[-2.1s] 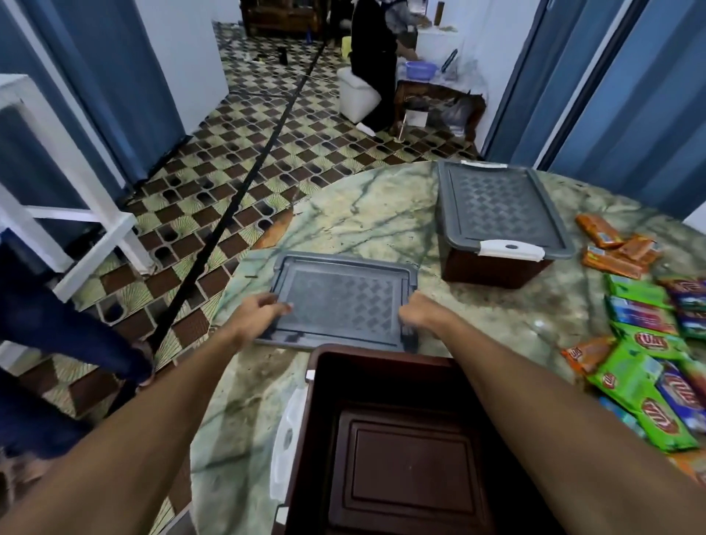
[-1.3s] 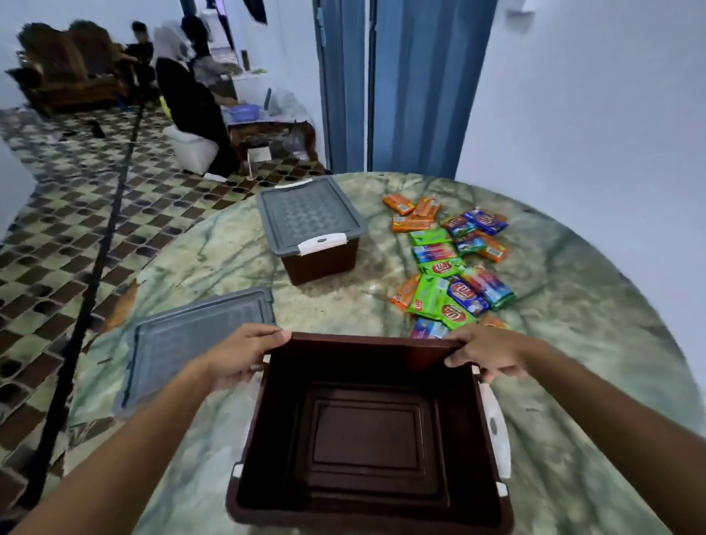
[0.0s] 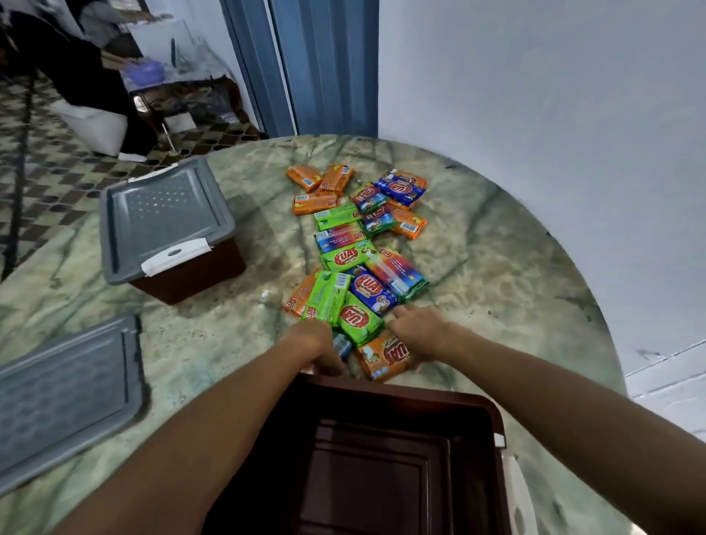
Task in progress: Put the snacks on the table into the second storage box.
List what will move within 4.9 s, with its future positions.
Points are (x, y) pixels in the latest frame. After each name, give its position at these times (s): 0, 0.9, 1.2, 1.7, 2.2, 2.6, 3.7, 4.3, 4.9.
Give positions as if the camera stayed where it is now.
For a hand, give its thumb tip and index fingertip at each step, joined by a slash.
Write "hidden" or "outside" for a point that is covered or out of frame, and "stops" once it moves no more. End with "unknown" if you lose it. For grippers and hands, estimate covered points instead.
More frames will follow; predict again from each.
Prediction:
brown storage box: (370, 463) (370, 463) (370, 463) (370, 463) (370, 463) (370, 463) (386, 403) (383, 390) (383, 390)
rainbow snack packet: (340, 346) (335, 452) (319, 447) stops
orange snack packet: (386, 355) (391, 457) (401, 459) stops
green snack packet: (327, 297) (327, 297) (327, 297) (339, 300) (332, 377) (331, 506) (336, 429) stops
rainbow snack packet: (396, 272) (396, 272) (396, 272) (383, 266) (412, 331) (397, 506) (418, 431) stops
orange snack packet: (302, 293) (302, 293) (302, 293) (302, 293) (302, 293) (302, 293) (302, 293) (311, 295) (313, 245)
rainbow snack packet: hidden hidden hidden hidden (400, 274) (400, 274) (400, 274) (394, 279) (399, 237)
left hand: (340, 369)/(321, 354) (321, 466)/(325, 430) (332, 401)/(349, 394) (331, 294)/(359, 280) (310, 428)/(326, 360) (306, 528)/(308, 488) (332, 316)/(333, 308) (328, 291)/(321, 269) (316, 269)/(317, 218)
right hand: (412, 369)/(395, 324) (414, 487)/(417, 452) (379, 408)/(382, 408) (380, 283)/(394, 267) (413, 381)/(403, 323) outside/(383, 506) (430, 325)/(439, 314) (383, 269)/(391, 259) (401, 255)/(400, 226)

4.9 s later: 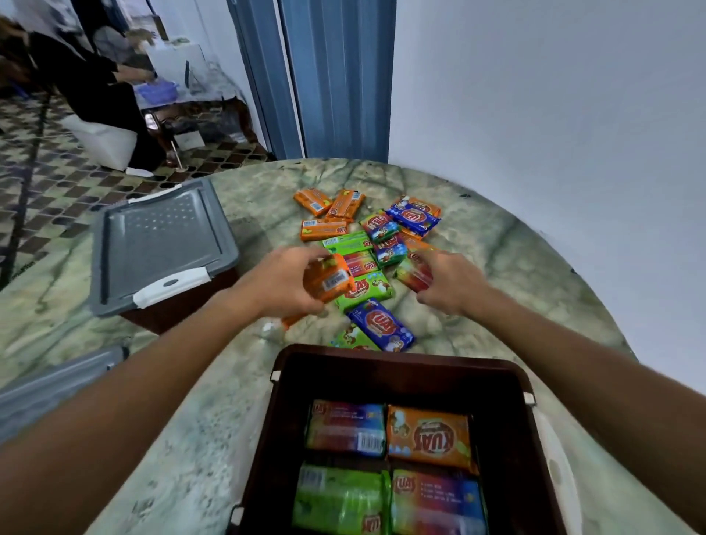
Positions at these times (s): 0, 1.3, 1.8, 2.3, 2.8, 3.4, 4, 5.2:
orange snack packet: (324, 281) (348, 431) (348, 431) (348, 431) (348, 431) (351, 416) (352, 410) (349, 396)
rainbow snack packet: (417, 272) (430, 430) (430, 430) (430, 430) (430, 430) (419, 422) (415, 422) (414, 414)
green snack packet: (354, 339) (364, 349) (350, 340) (349, 361) (348, 504) (339, 505) (339, 505) (350, 451)
blue snack packet: (379, 325) (389, 333) (402, 331) (408, 315) (431, 501) (437, 506) (437, 506) (420, 467)
left hand: (327, 309)/(329, 251) (357, 358)/(366, 332) (337, 349)/(344, 321) (325, 404)/(324, 337) (338, 518)/(334, 462) (357, 438)/(368, 393) (367, 457)/(371, 406) (351, 487)/(369, 395)
right hand: (419, 293)/(418, 260) (374, 327)/(361, 309) (384, 332)/(397, 307) (405, 359)/(396, 270) (443, 532)/(406, 457) (423, 444)/(420, 396) (411, 452)/(425, 405) (424, 483)/(447, 391)

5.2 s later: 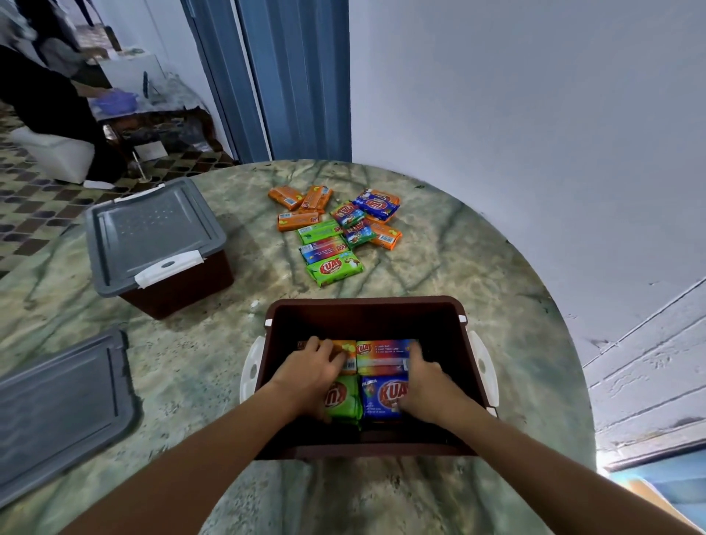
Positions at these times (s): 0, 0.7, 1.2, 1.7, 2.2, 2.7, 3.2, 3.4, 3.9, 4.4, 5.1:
brown storage box: (370, 377) (370, 377) (370, 377) (370, 377) (370, 377) (370, 375) (372, 363) (387, 313) (404, 303) (405, 302) (395, 313)
orange snack packet: (331, 355) (331, 353) (331, 354) (331, 351) (332, 348) (327, 334) (327, 334) (327, 334) (327, 334) (327, 334) (342, 318)
rainbow snack packet: (385, 356) (386, 356) (389, 354) (389, 352) (389, 352) (413, 285) (413, 285) (413, 285) (413, 285) (413, 285) (401, 289)
green snack packet: (334, 397) (337, 394) (339, 396) (342, 391) (343, 386) (330, 370) (330, 370) (330, 370) (330, 370) (330, 370) (362, 349)
blue snack packet: (392, 395) (387, 397) (382, 397) (381, 396) (382, 396) (448, 298) (448, 298) (448, 298) (448, 298) (448, 298) (419, 314)
left hand: (337, 413)/(347, 343) (340, 420)/(348, 342) (337, 417)/(354, 340) (336, 419)/(352, 340) (337, 416)/(351, 342) (265, 332)/(267, 349) (269, 336)/(292, 361) (294, 303)/(315, 321) (311, 308)/(335, 321) (308, 313)/(299, 310) (384, 339)/(373, 303)
right hand: (394, 400)/(409, 332) (400, 415)/(391, 341) (377, 430)/(363, 344) (375, 427)/(361, 342) (375, 428)/(356, 342) (458, 331)/(473, 339) (466, 310)/(446, 337) (460, 256)/(451, 283) (457, 245)/(454, 268) (456, 251)/(465, 239) (417, 341)/(383, 288)

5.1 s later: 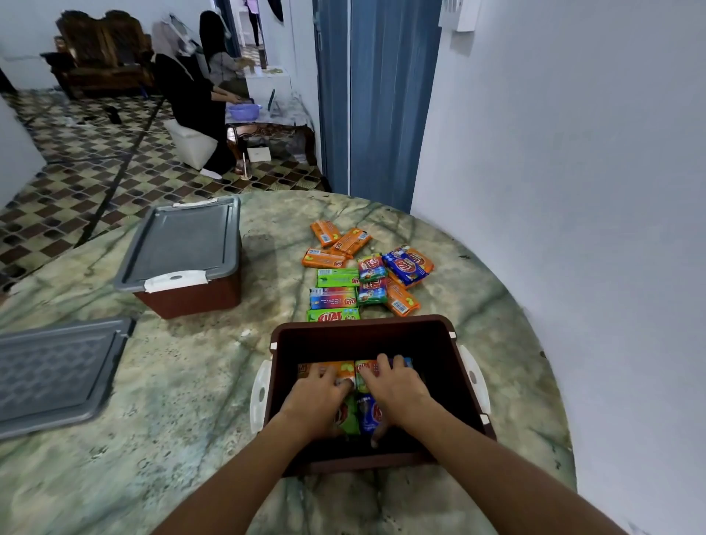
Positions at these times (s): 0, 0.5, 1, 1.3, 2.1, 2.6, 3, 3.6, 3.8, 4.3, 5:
rainbow snack packet: (371, 268) (371, 268) (371, 268) (373, 266) (382, 267) (350, 366) (332, 373) (324, 369) stops
blue snack packet: (404, 266) (404, 266) (404, 266) (402, 264) (412, 267) (396, 362) (380, 369) stops
rainbow snack packet: (372, 291) (372, 291) (372, 291) (372, 291) (372, 291) (372, 291) (372, 291) (372, 291) (372, 291) (385, 264) (337, 420)
orange snack packet: (400, 298) (400, 298) (400, 298) (400, 298) (400, 298) (400, 298) (400, 298) (400, 298) (400, 301) (402, 294) (392, 389)
left hand: (341, 423)/(347, 376) (340, 424)/(346, 377) (371, 344)/(373, 340) (357, 256)/(380, 242) (383, 283)/(382, 249) (351, 397)/(347, 348) (326, 378)/(328, 363) (370, 282)/(366, 279) (364, 298)/(382, 258) (393, 275)/(385, 249) (369, 415)/(321, 379)
right hand: (375, 440)/(364, 363) (375, 438)/(364, 363) (382, 331)/(377, 322) (415, 257)/(413, 254) (409, 276)/(418, 259) (406, 383)/(386, 346) (391, 379)/(374, 364) (404, 268)/(395, 266) (399, 293)/(405, 287) (398, 299)/(402, 276) (407, 410)/(388, 373)

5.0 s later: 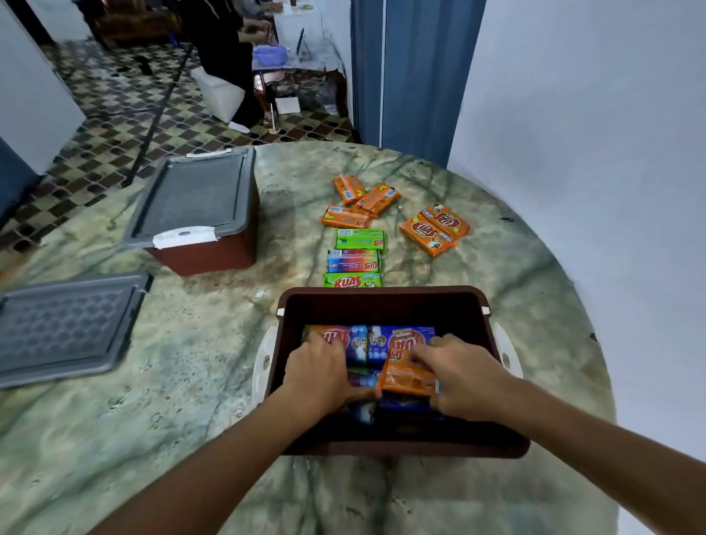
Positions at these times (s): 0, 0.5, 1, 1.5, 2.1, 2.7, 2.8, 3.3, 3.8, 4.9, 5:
rainbow snack packet: (347, 395) (342, 382) (343, 384) (338, 380) (337, 380) (327, 381) stops
orange snack packet: (409, 367) (401, 385) (407, 386) (402, 380) (393, 380) (403, 382) stops
green snack packet: (360, 239) (360, 239) (360, 239) (360, 239) (360, 239) (360, 239) (360, 239) (362, 241) (362, 246) (336, 336) (335, 335)
orange snack packet: (426, 235) (426, 235) (426, 235) (426, 235) (426, 235) (426, 235) (426, 235) (418, 228) (420, 243) (387, 335) (389, 335)
left hand: (382, 394)/(332, 350) (344, 398)/(347, 350) (351, 408)/(370, 320) (351, 403)/(357, 324) (345, 400)/(350, 331) (369, 268)/(370, 267) (370, 232)/(372, 227) (366, 244)/(367, 225) (371, 255)/(370, 230) (337, 350)/(339, 324) (345, 334)/(344, 319)
right hand: (425, 393)/(407, 350) (413, 397)/(390, 366) (407, 349)/(422, 331) (403, 323)/(399, 344) (393, 405)/(367, 331) (397, 247)/(388, 247) (418, 214)/(409, 216) (413, 244)/(422, 227) (417, 254)/(424, 231) (392, 348)/(379, 331) (384, 328)/(371, 319)

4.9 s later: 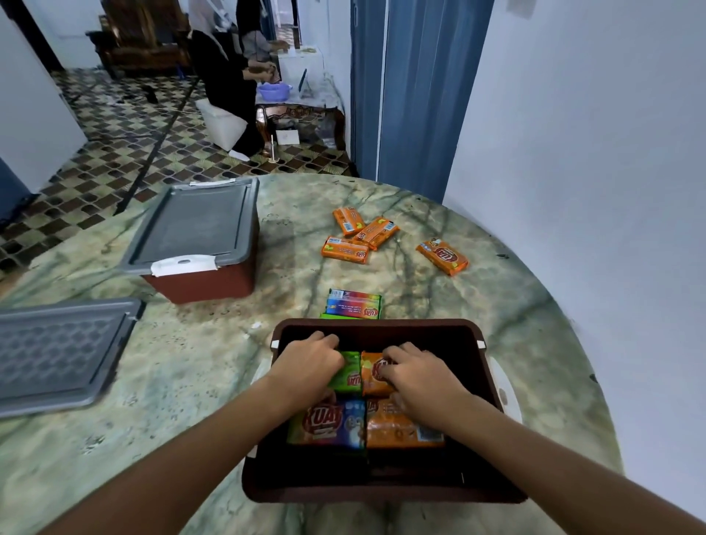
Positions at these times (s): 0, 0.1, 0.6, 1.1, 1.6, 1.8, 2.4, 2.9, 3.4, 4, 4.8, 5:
brown storage box: (382, 410) (382, 410) (382, 410) (382, 410) (382, 410) (382, 410) (382, 410) (382, 410) (382, 410) (379, 404) (407, 326) (409, 330)
green snack packet: (335, 373) (335, 372) (327, 370) (327, 370) (327, 370) (327, 370) (327, 370) (328, 358) (327, 356) (328, 341) stops
orange snack packet: (388, 373) (390, 373) (399, 371) (399, 371) (399, 371) (399, 371) (399, 371) (397, 370) (396, 371) (395, 343) stops
green snack packet: (342, 318) (342, 318) (342, 318) (351, 318) (329, 279) (349, 340) (334, 404) (332, 399) (336, 401) (324, 382) stops
rainbow snack packet: (353, 304) (353, 304) (356, 306) (362, 287) (383, 259) (407, 324) (395, 420) (394, 419) (399, 418) (399, 385) stops
left hand: (337, 388)/(339, 360) (346, 372)/(344, 355) (343, 336)/(349, 279) (344, 323)/(353, 290) (335, 294)/(328, 262) (344, 363)/(343, 319) (328, 433)/(343, 387) (325, 443)/(351, 354) (348, 446)/(351, 356) (281, 353)/(298, 378) (322, 262)/(327, 267) (343, 227)/(347, 217)
right hand: (393, 387)/(380, 368) (386, 366)/(373, 356) (352, 302)/(358, 285) (359, 291)/(361, 281) (387, 282)/(385, 250) (421, 346)/(397, 303) (409, 441)/(383, 405) (378, 456)/(394, 349) (396, 381)/(409, 373) (480, 343)/(465, 376) (488, 255)/(492, 269) (459, 224)/(461, 225)

